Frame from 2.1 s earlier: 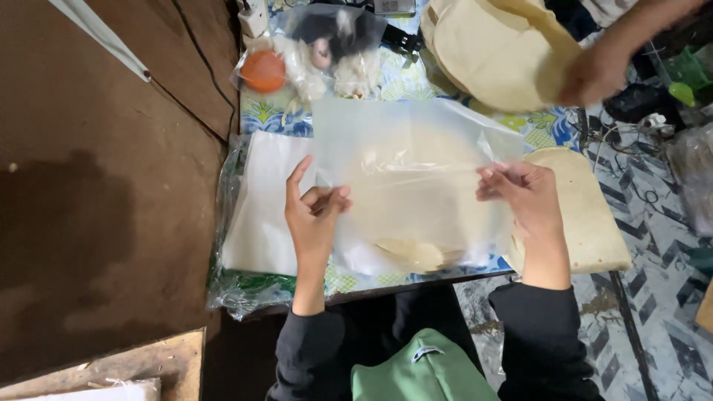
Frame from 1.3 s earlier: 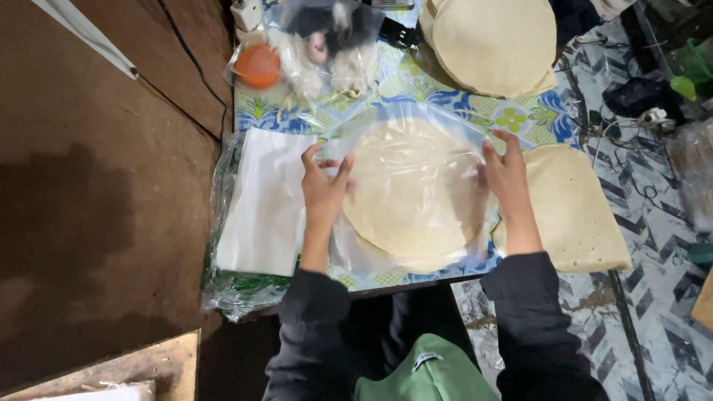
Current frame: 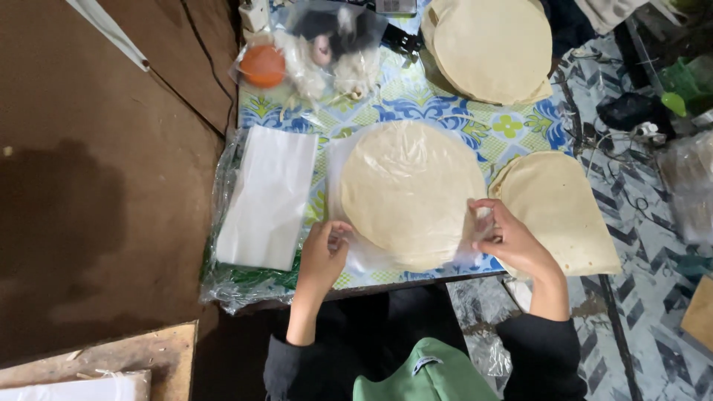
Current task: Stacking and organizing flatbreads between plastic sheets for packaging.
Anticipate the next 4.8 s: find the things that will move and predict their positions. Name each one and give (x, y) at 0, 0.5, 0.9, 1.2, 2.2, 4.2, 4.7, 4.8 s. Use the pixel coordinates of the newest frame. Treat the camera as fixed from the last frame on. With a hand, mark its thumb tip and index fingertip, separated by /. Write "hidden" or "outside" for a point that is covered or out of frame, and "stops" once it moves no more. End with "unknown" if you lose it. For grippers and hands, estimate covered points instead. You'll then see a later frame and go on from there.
pale round flatbreads: (553, 214) (553, 214) (553, 214) (553, 214) (556, 211) (666, 253) (427, 202) (412, 195)
left hand: (346, 240)/(346, 226) (416, 182)/(401, 155) (390, 183)/(358, 155) (386, 180)/(355, 153) (384, 181)/(354, 154) (543, 266)/(512, 201) (377, 201)/(371, 200) (355, 187)/(347, 188)
right hand: (477, 246)/(474, 209) (420, 169)/(428, 143) (460, 181)/(471, 157) (507, 208)/(520, 189) (513, 210)/(518, 197) outside (505, 174)/(490, 168) (455, 181)/(453, 167)

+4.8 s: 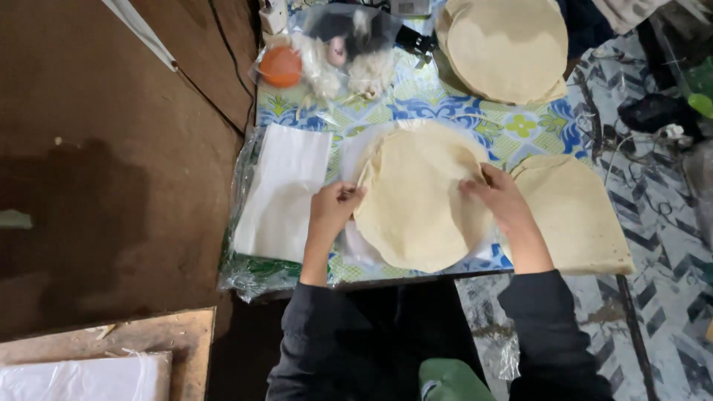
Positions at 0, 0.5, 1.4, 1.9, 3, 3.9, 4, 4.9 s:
pale round flatbreads: (421, 197) (407, 192) (415, 188) (402, 183) (405, 202) stops
clear plastic sheet: hidden hidden hidden hidden (279, 200) (296, 194) (305, 196) (360, 208)
left hand: (365, 189)/(356, 190) (358, 181)/(350, 184) (389, 173)/(366, 155) (359, 158)/(355, 153) (376, 175)/(365, 150) (318, 210)/(295, 207) (317, 210)/(296, 207) (325, 214)/(331, 207)
right hand: (464, 183)/(463, 170) (463, 170)/(464, 158) (467, 190)/(484, 161) (467, 224)/(487, 176) (379, 190)/(387, 150) (388, 181)/(397, 150) (395, 180)/(401, 155) (363, 201)/(351, 185)

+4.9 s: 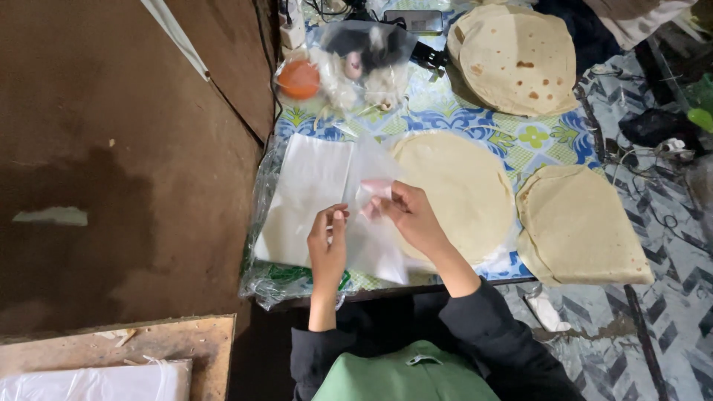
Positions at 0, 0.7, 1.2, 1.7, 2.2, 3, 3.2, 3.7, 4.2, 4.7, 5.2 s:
clear plastic sheet: (373, 209) (433, 193) (514, 209) (443, 203) (417, 201) (415, 201) (414, 204) (419, 201) (422, 197) (421, 198) (434, 213)
clear plastic sheet: hidden (306, 204) (281, 204) (252, 204) stops
left hand: (339, 213)/(344, 208) (286, 215)/(299, 202) (332, 199)/(311, 171) (390, 185)/(389, 185) (362, 168)/(348, 185) (356, 231)/(351, 235) (350, 243)/(350, 244) (351, 159)/(342, 173) (351, 156)/(348, 157) (351, 143)/(348, 149) (416, 194)/(395, 164)
right hand: (377, 202)/(366, 187) (483, 173)/(478, 171) (540, 187)/(517, 172) (528, 169)/(506, 148) (470, 174)/(481, 160) (481, 235)/(495, 193) (479, 241)/(492, 200) (474, 159)/(489, 139) (478, 153)/(488, 130) (474, 146)/(480, 128) (425, 195)/(435, 164)

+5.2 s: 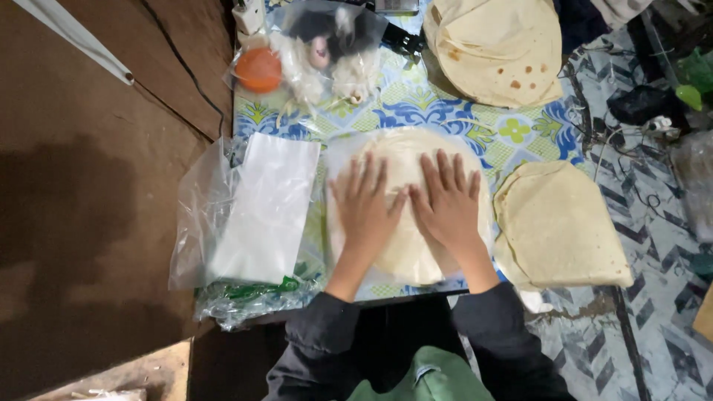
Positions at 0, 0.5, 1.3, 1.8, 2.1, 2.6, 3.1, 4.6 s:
pale round flatbreads: (559, 225) (559, 225) (587, 243) (577, 241) (587, 242) (582, 284) (572, 382) (415, 211)
left hand: (405, 189)/(382, 157) (376, 195)/(343, 164) (458, 227)/(452, 196) (524, 271)/(533, 230) (530, 268)/(530, 228) (540, 260)/(540, 221) (515, 314)/(513, 271) (304, 220)/(271, 213)
right hand: (415, 190)/(426, 156) (464, 194)/(473, 166) (573, 235)/(568, 235) (560, 239)/(559, 238) (633, 271)/(628, 266) unknown

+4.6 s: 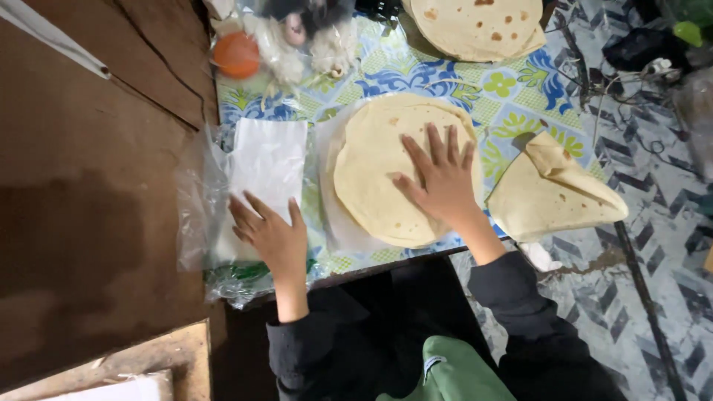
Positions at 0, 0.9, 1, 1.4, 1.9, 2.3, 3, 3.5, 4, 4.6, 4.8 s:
clear plastic sheet: (214, 203) (385, 216) (398, 241) (419, 154) (402, 174) (398, 181) (390, 185) (393, 187) (393, 187) (393, 187) hidden
brown-spotted flatbreads: (551, 193) (551, 193) (551, 193) (551, 193) (551, 193) (551, 193) (551, 193) (551, 193) (568, 217) (492, 359) (431, 201)
left hand: (294, 201)/(260, 196) (364, 247)/(336, 186) (376, 254)/(367, 190) (372, 147)/(359, 120) (338, 145)/(301, 125) (339, 213)/(297, 181) (333, 246)/(317, 227) (400, 174)/(372, 142) (395, 168)/(356, 135) (428, 334)/(435, 309) (369, 194)/(359, 188)
right hand: (405, 174)/(418, 132) (417, 250)/(402, 241) (434, 269)/(414, 259) (489, 140)/(493, 141) (472, 144)/(487, 126) (473, 189)/(480, 153) (462, 221)/(465, 181) (411, 163)/(426, 131) (555, 200)/(574, 191) (559, 339)/(559, 322) (463, 142)/(472, 143)

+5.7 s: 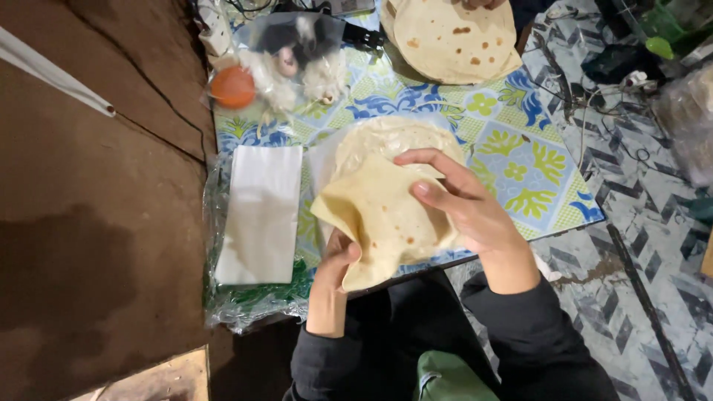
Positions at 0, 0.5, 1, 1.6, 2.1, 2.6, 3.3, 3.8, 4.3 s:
brown-spotted flatbreads: (384, 217) (388, 200) (383, 192) (388, 189) (383, 197) stops
plain round flatbreads: hidden hidden (461, 61) (461, 61) (461, 61) (462, 66) (522, 168) (543, 174) (543, 174)
uneven-edged pale flatbreads: hidden hidden hidden hidden hidden (382, 6) (382, 6) (382, 6) outside
left hand: (353, 248)/(364, 212) (329, 182)/(330, 181) (318, 175)/(310, 172) (346, 212)/(306, 173) (378, 189)/(360, 154) (387, 189)/(364, 159) (381, 188)/(361, 158) (386, 188)/(366, 157) (382, 185)/(361, 154)
right hand: (417, 186)/(402, 164) (450, 135)/(445, 120) (443, 156)/(428, 134) (445, 191)/(442, 158) (393, 192)/(402, 153) (462, 131)/(457, 107) (536, 220)/(529, 213) (415, 65)/(441, 2) (413, 24)/(423, 10)

